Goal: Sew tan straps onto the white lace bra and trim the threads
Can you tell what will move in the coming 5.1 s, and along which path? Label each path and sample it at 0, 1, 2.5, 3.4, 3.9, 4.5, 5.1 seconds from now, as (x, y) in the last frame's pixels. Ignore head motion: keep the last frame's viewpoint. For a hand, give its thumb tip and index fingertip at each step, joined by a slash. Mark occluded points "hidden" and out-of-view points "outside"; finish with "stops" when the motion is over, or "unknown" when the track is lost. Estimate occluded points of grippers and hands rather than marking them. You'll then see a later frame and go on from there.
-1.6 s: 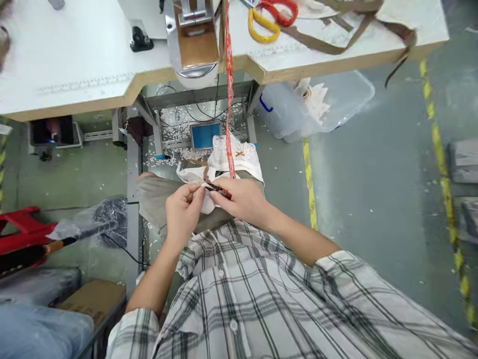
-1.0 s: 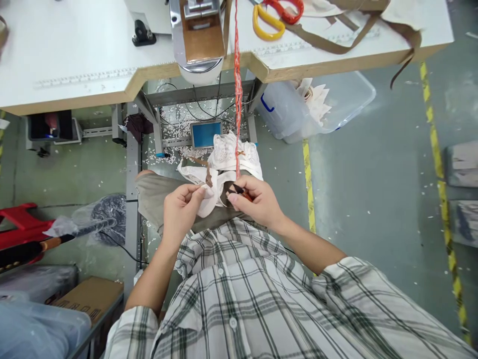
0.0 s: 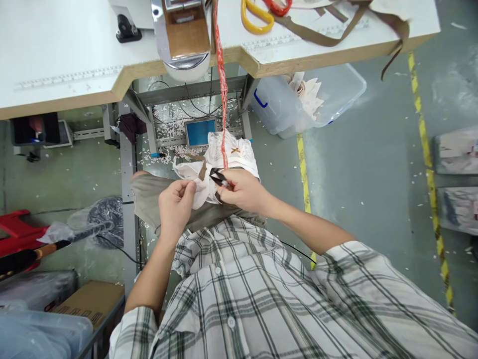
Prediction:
thread snips on a red cord: (219, 178) (214, 185) (216, 178) (287, 126) (214, 186) (209, 184) (215, 189)
right hand: (217, 187)/(227, 189) (209, 187)/(207, 190) (214, 188)/(224, 189) (285, 132)/(285, 128) (213, 190)/(209, 189) (207, 188)/(207, 188) (210, 189)/(205, 185)

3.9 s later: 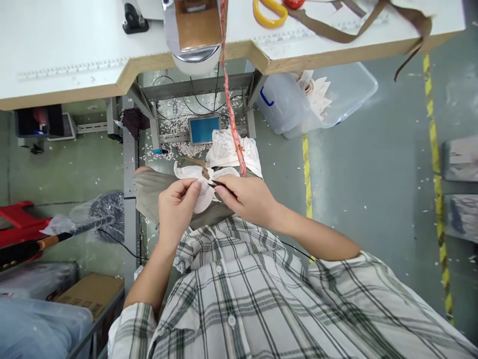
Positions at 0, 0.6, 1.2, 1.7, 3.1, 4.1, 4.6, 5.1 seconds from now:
thread snips on a red cord: (219, 184) (213, 182) (219, 187) (227, 175) (237, 199) (253, 88) hidden hidden
white lace bra with tan straps: (205, 187) (202, 187) (203, 189) (205, 187) (203, 203) (212, 151) (255, 58) (258, 30)
left hand: (199, 183)/(201, 184) (199, 185)/(202, 187) (203, 188)/(206, 191) (199, 185)/(201, 191) (194, 202)/(195, 211) (200, 134)/(198, 151) outside/(235, 72) outside/(234, 54)
right hand: (216, 188)/(213, 187) (211, 186)/(211, 186) (213, 188)/(209, 183) (223, 179)/(225, 181) (215, 191)/(228, 200) (247, 149)/(240, 155) unknown

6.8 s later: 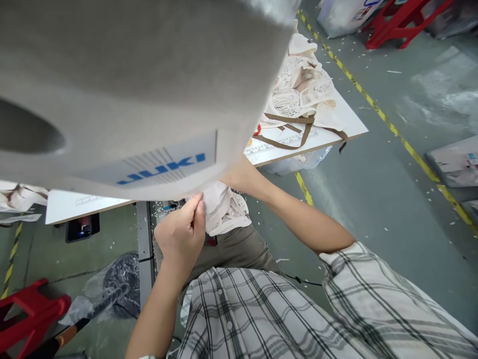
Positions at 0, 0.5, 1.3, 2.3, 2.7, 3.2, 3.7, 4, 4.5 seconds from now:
white lace bra with tan straps: (222, 207) (222, 208) (224, 206) (220, 209) (219, 222) (227, 236) (221, 245) stops
left hand: (199, 204)/(200, 195) (199, 203)/(200, 194) (199, 203)/(200, 195) (191, 207)/(193, 199) (195, 217)/(198, 209) (228, 250)/(227, 243) (215, 254)/(218, 252) (214, 250)/(216, 251) (213, 250)/(214, 251)
right hand: (200, 170)/(201, 169) (202, 170)/(204, 171) (202, 167)/(202, 167) (206, 174)/(204, 172) (222, 190)/(224, 198) (238, 263)/(236, 262) (238, 282)/(237, 282) stops

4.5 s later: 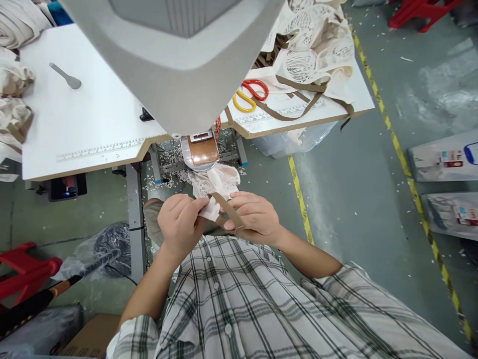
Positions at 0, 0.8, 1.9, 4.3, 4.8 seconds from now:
white lace bra with tan straps: (214, 199) (214, 202) (196, 190) hidden hidden
left hand: (206, 205)/(208, 205) (212, 207)/(210, 208) (143, 207)/(146, 213) unknown
right hand: (229, 229)/(226, 230) (225, 235)/(221, 232) (219, 173)/(207, 158) unknown

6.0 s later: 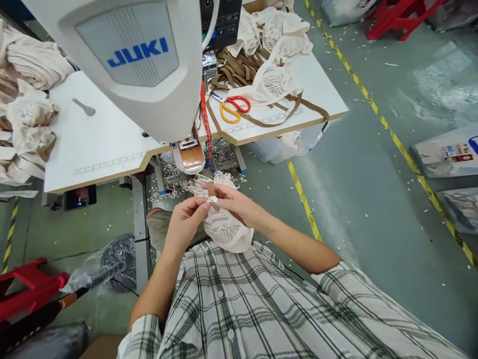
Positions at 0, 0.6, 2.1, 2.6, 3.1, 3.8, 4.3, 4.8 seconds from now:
white lace bra with tan straps: (226, 225) (217, 226) (224, 222) (225, 223) (223, 224) (242, 219) (285, 249) (282, 219)
left hand: (211, 204)/(212, 205) (206, 209)/(202, 214) (213, 209)/(214, 214) (223, 212)/(214, 224) (225, 215)/(218, 224) (207, 192)/(210, 192) (257, 193)/(262, 198) (229, 208)/(243, 215)
right hand: (213, 202)/(201, 186) (222, 228)/(217, 231) (226, 217)/(218, 213) (222, 205)/(215, 199) (219, 198)/(218, 203) (263, 196)/(260, 197) outside/(377, 195) (365, 173)/(354, 180)

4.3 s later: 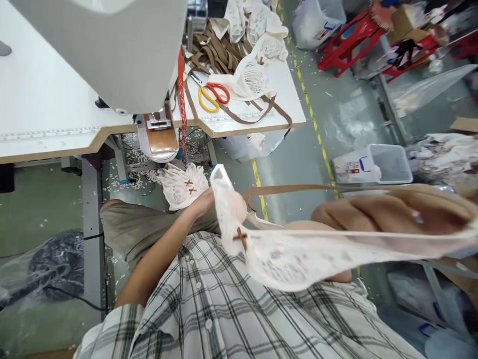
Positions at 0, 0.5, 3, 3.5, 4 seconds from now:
white lace bra with tan straps: (250, 244) (249, 215) (249, 194) (272, 185) (313, 157)
left hand: (227, 189)/(231, 194) (199, 204)/(213, 211) (115, 186)/(113, 184) (137, 187)/(134, 186) (188, 191)/(184, 190)
right hand: (399, 206)/(326, 196) (316, 176)/(306, 182) unknown

